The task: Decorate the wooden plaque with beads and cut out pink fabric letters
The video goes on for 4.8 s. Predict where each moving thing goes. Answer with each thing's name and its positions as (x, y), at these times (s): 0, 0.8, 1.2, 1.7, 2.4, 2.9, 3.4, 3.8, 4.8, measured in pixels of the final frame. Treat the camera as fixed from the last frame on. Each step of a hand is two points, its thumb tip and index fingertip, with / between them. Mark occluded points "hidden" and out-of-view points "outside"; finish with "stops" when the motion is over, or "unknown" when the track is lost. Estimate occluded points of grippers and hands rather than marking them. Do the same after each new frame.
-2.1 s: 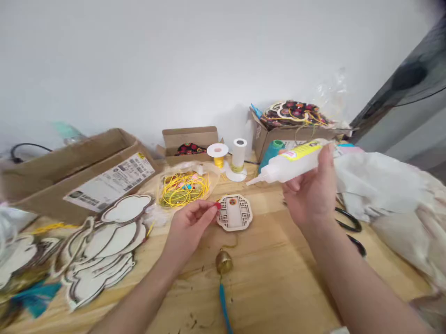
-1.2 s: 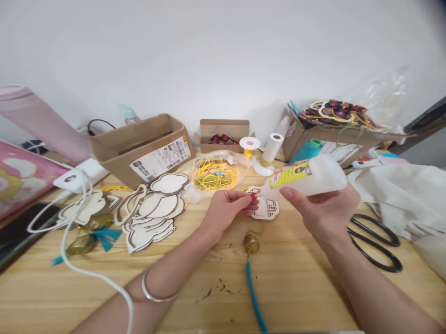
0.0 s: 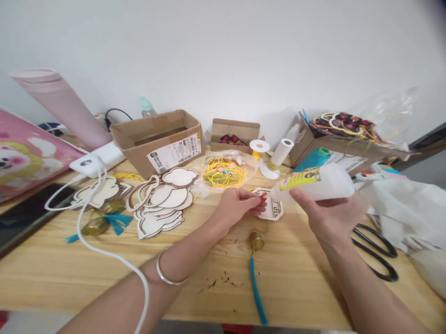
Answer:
right hand: (288, 188)/(308, 182) (287, 189)/(306, 186) (287, 187)/(308, 181) (286, 188)/(304, 183) (287, 187)/(305, 179) (287, 187)/(305, 181) (288, 189)/(305, 192) (286, 191)/(302, 187) (290, 187)/(308, 182)

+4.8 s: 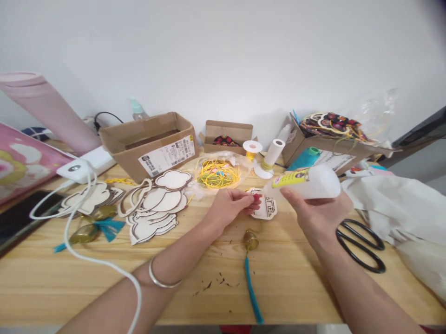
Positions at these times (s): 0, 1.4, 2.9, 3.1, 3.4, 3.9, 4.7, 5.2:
white glue bottle with yellow label: (304, 183) (306, 184) (308, 182) (304, 179) (306, 177) (302, 186) (313, 185) (319, 185)
right hand: (281, 187)/(298, 181) (280, 189)/(298, 184) (284, 185)/(300, 178) (285, 183)/(301, 176) (287, 182)/(302, 177) (279, 187)/(296, 180) (302, 191)/(301, 195) (271, 198)/(263, 195)

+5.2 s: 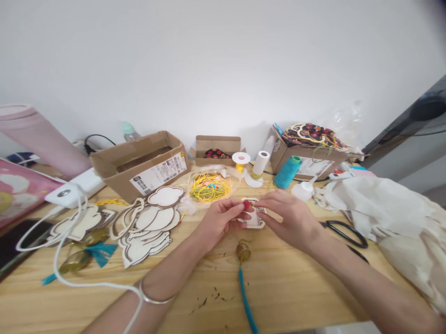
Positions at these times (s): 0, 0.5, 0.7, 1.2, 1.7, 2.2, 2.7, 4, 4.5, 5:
round dark red bead: (246, 204) (245, 215) (245, 219) (252, 207) (252, 211) stops
left hand: (245, 205)/(250, 206) (246, 219)/(250, 219) (247, 221)/(250, 222) (241, 205)/(244, 204) (245, 221)/(252, 220) (242, 221)/(252, 220) (248, 224)/(257, 217) (246, 220)/(252, 211) (250, 226)/(254, 212) (256, 233)/(255, 211)
right hand: (258, 209)/(251, 206) (248, 213)/(243, 214) (247, 216)/(246, 217) (253, 207)/(254, 210) (254, 208)/(255, 213) (253, 207)/(255, 214) (253, 206)/(255, 214) (252, 222)/(251, 209) (263, 209)/(260, 216) (262, 207)/(261, 219)

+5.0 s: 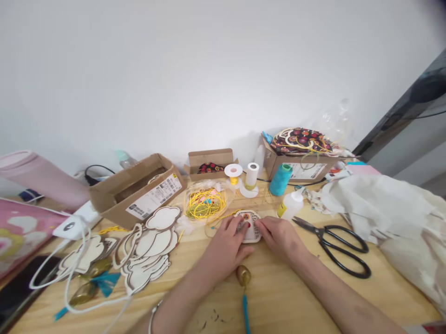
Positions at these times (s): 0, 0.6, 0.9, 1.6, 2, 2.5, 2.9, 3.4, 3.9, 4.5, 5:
left hand: (253, 248)/(251, 225) (252, 243)/(250, 216) (253, 240)/(248, 216) (253, 244)/(247, 220) (240, 235)/(243, 218) (218, 226)/(219, 209) (208, 217)/(212, 213) (199, 214)/(203, 214) (187, 202)/(191, 199) (214, 216)/(220, 208) (195, 212)/(202, 210)
right hand: (256, 222)/(258, 233) (256, 224)/(253, 228) (254, 222)/(251, 215) (251, 228)/(247, 219) (249, 237)/(244, 225) (251, 236)/(247, 225) stops

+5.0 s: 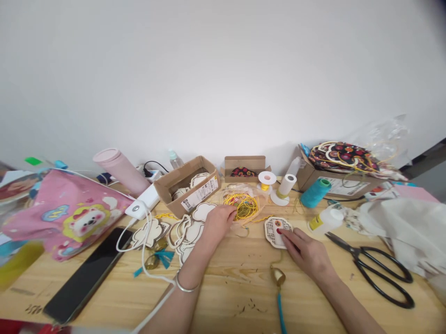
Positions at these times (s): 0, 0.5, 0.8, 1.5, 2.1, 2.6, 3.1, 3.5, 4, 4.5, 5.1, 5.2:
small orange-red bead: hidden hidden hidden hidden hidden hidden hidden hidden (254, 217) (286, 242) (281, 242) (283, 244)
left hand: (233, 211)/(238, 209) (235, 201)/(236, 203) (232, 202)/(234, 203) (231, 200)/(234, 200) (230, 196)/(229, 204) (227, 199)/(231, 198) (226, 207)/(230, 208) (226, 204)/(229, 206) (257, 217)/(256, 217) (286, 241)/(283, 240) (285, 242)/(285, 246) (285, 242)/(284, 245)
right hand: (286, 237)/(279, 230) (287, 237)/(279, 231) (287, 237)/(279, 231) (286, 237)/(279, 231) (286, 238)/(279, 230) (286, 237)/(279, 230) (286, 237)/(279, 230) (287, 237)/(279, 231) (296, 235)/(285, 229) (290, 243)/(285, 242) (288, 249)/(279, 245) (290, 248)/(283, 241)

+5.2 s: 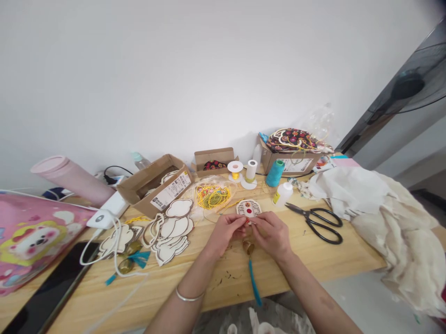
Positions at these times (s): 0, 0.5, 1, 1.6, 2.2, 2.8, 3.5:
small orange-red bead: (248, 220) (251, 219) (251, 222) (257, 219) (252, 222) hidden hidden
left hand: (248, 217)/(250, 221) (254, 221)/(253, 218) (253, 223)/(254, 227) (253, 223)/(254, 228) (252, 222)/(254, 224) (198, 194)/(199, 197) (203, 193)/(198, 203)

